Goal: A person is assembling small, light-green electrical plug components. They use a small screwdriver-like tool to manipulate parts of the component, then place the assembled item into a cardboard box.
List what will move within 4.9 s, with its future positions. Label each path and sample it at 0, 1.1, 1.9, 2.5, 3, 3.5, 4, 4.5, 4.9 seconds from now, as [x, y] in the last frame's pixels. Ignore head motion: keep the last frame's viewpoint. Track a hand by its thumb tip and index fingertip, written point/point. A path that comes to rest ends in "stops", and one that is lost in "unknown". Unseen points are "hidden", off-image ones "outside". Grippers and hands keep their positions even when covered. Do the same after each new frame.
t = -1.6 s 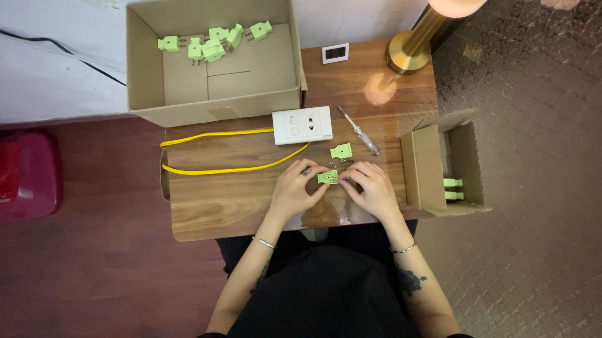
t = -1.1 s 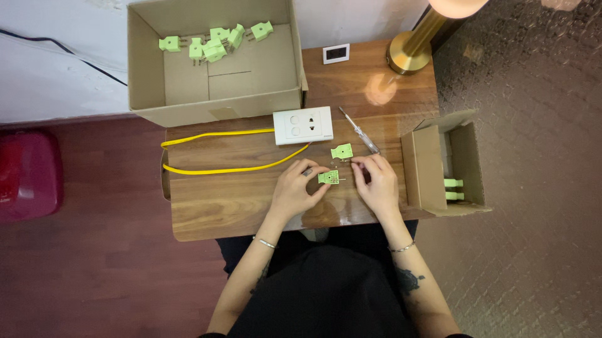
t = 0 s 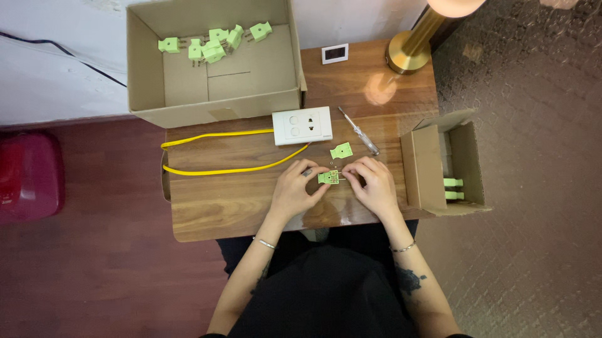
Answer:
light-green plug cover: [341, 151] [341, 151] [339, 154] [347, 155] [347, 156] [345, 171] [330, 179] stops
right hand: [345, 174]/[344, 173] [340, 178]/[339, 176] [344, 162]/[338, 154] [348, 160]/[348, 148] [346, 166]/[351, 150] [343, 179]/[345, 163] [331, 187]/[329, 172] stops

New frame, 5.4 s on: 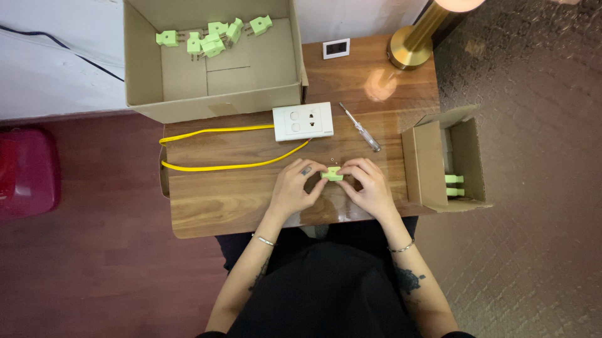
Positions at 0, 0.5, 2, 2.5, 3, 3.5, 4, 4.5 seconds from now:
light-green plug body with prongs: [332, 176] [332, 176] [335, 174] [336, 174] [335, 174] [334, 177] [330, 170] [325, 156]
light-green plug cover: [332, 174] [332, 175] [335, 174] [336, 173] [335, 174] [334, 177] [330, 169] [325, 156]
left hand: [326, 181]/[326, 173] [323, 177]/[325, 171] [329, 174]/[326, 171] [329, 179]/[328, 176] [328, 183]/[329, 175] [322, 183]/[328, 178] [324, 178]/[329, 166] [325, 165]/[324, 155]
right hand: [337, 180]/[338, 174] [337, 181]/[339, 169] [336, 180]/[338, 168] [336, 180]/[338, 169] [336, 180]/[337, 168] [335, 185]/[338, 172] [348, 170]/[345, 160] [338, 167]/[338, 161]

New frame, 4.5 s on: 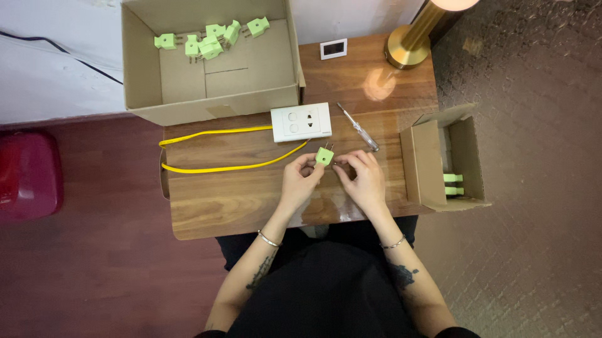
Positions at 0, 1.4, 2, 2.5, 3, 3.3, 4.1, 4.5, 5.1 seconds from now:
clear-handled screwdriver: [357, 128] [357, 128] [357, 126] [356, 152] [345, 171] [342, 171] stops
tiny metal screw: [334, 163] [328, 166] [316, 155] [317, 154] [318, 156] hidden hidden hidden hidden
right hand: [336, 168]/[337, 162] [328, 163]/[335, 161] [361, 139]/[370, 135] [362, 162]/[366, 156] [351, 180]/[352, 175] [347, 179]/[348, 174] [345, 179]/[348, 165] [348, 178]/[349, 159] [346, 175]/[343, 157]

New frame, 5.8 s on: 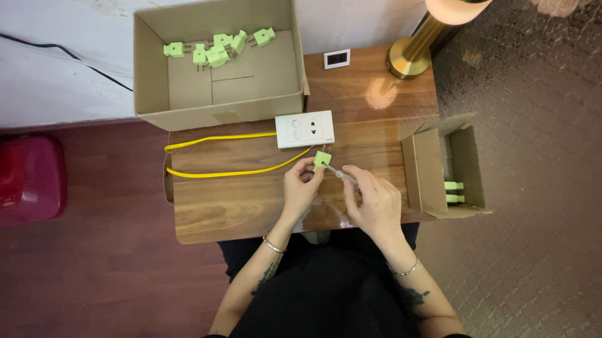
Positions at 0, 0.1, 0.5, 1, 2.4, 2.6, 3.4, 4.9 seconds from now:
right hand: [348, 182]/[343, 170] [348, 181]/[343, 170] [348, 185]/[344, 172] [345, 182]/[345, 169] [343, 178]/[354, 180] [346, 181]/[351, 175] [347, 180]/[355, 181] [347, 185]/[351, 180]

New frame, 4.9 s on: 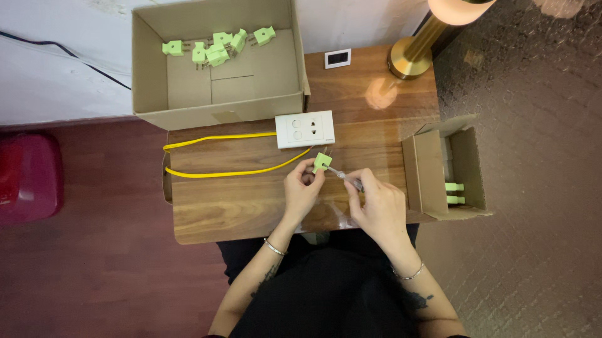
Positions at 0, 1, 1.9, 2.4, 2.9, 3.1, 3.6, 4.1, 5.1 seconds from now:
light-green plug body with prongs: [323, 161] [322, 162] [322, 163] [323, 162] [325, 162] [324, 162] [338, 164] [461, 165] hidden
light-green plug cover: [323, 161] [322, 162] [322, 163] [323, 162] [325, 162] [324, 162] [338, 164] [461, 165] hidden
clear-handled screwdriver: [343, 176] [344, 176] [343, 177] [366, 171] [365, 142] [364, 142] stops
left hand: [320, 171]/[319, 160] [321, 172]/[319, 161] [321, 173]/[319, 163] [322, 171]/[320, 161] [324, 171]/[322, 161] [324, 172]/[321, 162] [343, 173]/[339, 158] [460, 173]/[466, 160] [450, 177]/[454, 175]
right hand: [348, 186]/[351, 181] [348, 186]/[351, 177] [347, 181]/[352, 180] [375, 179]/[377, 177] [368, 155]/[375, 155] [365, 156]/[373, 155] [374, 153]/[377, 149] [372, 151]/[377, 147] [373, 153]/[374, 151]

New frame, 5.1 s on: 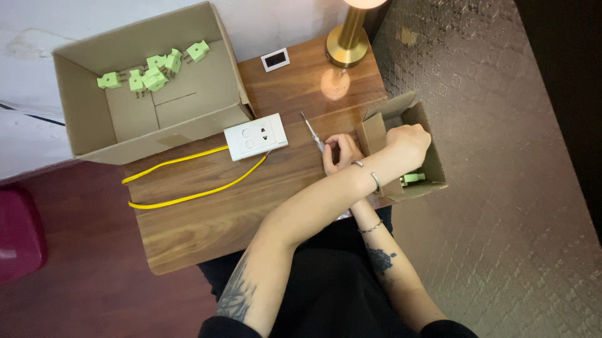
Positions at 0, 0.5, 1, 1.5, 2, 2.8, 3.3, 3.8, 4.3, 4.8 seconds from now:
clear-handled screwdriver: [315, 137] [315, 137] [315, 137] [315, 137] [315, 137] [315, 137] [315, 137] [315, 137] [316, 137] [321, 151]
light-green two-pin plug: [198, 51] [198, 51] [201, 54] [205, 56] [202, 72] [283, 172] stops
left hand: [411, 152]/[414, 150] [420, 126]/[416, 132] [180, 56]/[184, 53] [193, 60]/[192, 54] [210, 84]/[195, 74] [279, 186]/[281, 172] [294, 194]/[286, 168] [296, 182]/[279, 169] [291, 181]/[282, 169] [290, 181]/[281, 170]
right hand: [328, 146]/[328, 143] [328, 144]/[327, 141] [320, 146]/[318, 145] [325, 149]/[323, 145] [326, 148]/[325, 144] [326, 150]/[326, 144] [325, 150]/[325, 143] [323, 149]/[323, 143] [316, 151]/[326, 147] [313, 152]/[322, 148]

